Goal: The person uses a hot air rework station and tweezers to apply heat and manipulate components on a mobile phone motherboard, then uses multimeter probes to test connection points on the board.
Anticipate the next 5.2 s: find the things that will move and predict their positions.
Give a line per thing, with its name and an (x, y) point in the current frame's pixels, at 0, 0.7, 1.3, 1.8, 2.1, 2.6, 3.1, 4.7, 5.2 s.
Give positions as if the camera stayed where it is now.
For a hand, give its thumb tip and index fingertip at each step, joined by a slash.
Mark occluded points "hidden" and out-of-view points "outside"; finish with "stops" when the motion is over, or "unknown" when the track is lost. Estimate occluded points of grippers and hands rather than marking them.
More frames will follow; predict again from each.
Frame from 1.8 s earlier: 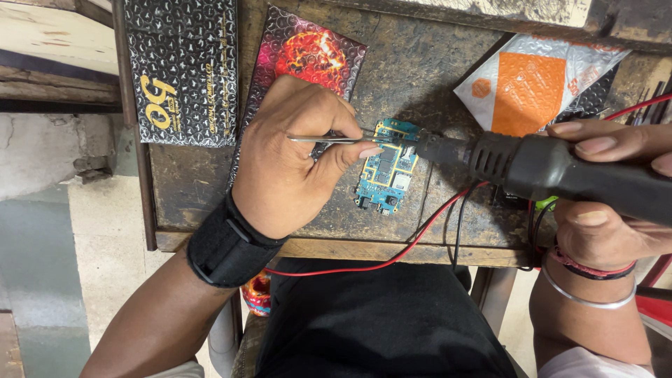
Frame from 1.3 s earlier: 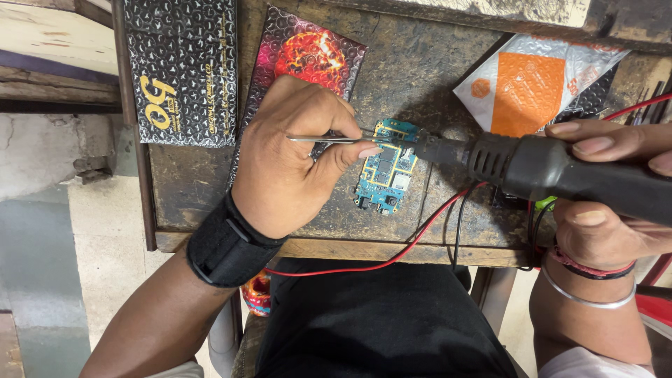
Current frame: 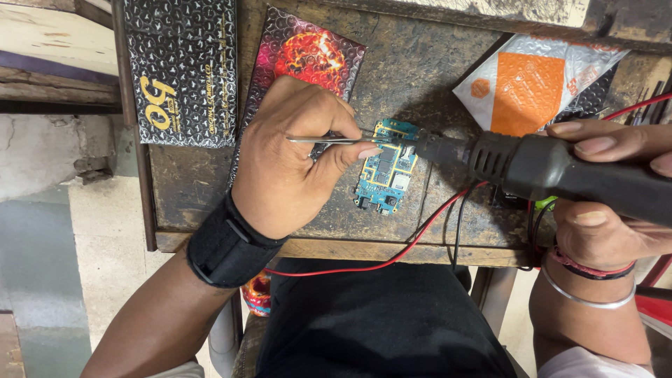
metal tweezers: (342, 141) (342, 141) (342, 140) (342, 140) (343, 140) (343, 141) (342, 142) (310, 129) (293, 110)
left hand: (377, 149)/(346, 137) (377, 149)/(346, 139) (377, 149)/(346, 137) (379, 150)/(346, 138) (380, 149)/(346, 137) (377, 149)/(347, 138) (376, 148)/(346, 137) (342, 132)/(314, 125) (322, 114)/(302, 108)

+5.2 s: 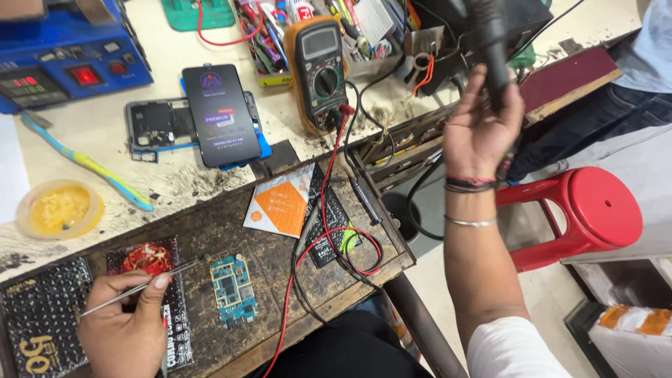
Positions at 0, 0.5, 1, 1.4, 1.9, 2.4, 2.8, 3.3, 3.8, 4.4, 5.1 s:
black hot air gun: (490, 44) (437, 45) (440, 57) (440, 57) hidden hidden hidden hidden hidden hidden hidden
metal tweezers: (142, 288) (138, 289) (137, 289) (137, 287) (142, 287) (74, 309) outside outside outside outside outside
left hand: (163, 278)/(150, 283) (164, 277)/(149, 283) (161, 278)/(147, 285) (161, 278)/(146, 286) (162, 279)/(142, 287) (107, 289)/(85, 297) (9, 226)/outside (6, 211)/outside (19, 205)/outside outside outside
right hand: (518, 86)/(504, 72) (454, 97)/(438, 91) (513, 97)/(505, 91) (504, 57)/(521, 44) (446, 108)/(420, 106) (472, 188)/(459, 177) (459, 198)/(450, 185) (449, 192)/(442, 184) (441, 194)/(437, 183) (438, 205)/(442, 186) (438, 204)/(446, 190)

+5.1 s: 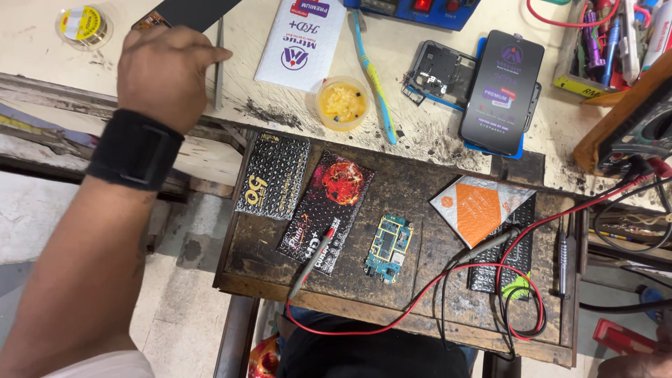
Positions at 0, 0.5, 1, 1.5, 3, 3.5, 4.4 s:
blue phone motherboard: (388, 248) (388, 248) (388, 248) (388, 248) (388, 248) (402, 245) (403, 243)
left hand: (199, 64)/(222, 62) (315, 204)/(315, 184) (369, 263)/(372, 203) (369, 255)/(385, 219) (379, 273)/(400, 211) stops
right hand: (637, 326)/(664, 321) (648, 345)/(654, 333) (436, 299)/(444, 274) (446, 296)/(449, 281) (435, 295)/(440, 276) (437, 280)/(441, 268) (438, 279)/(442, 267)

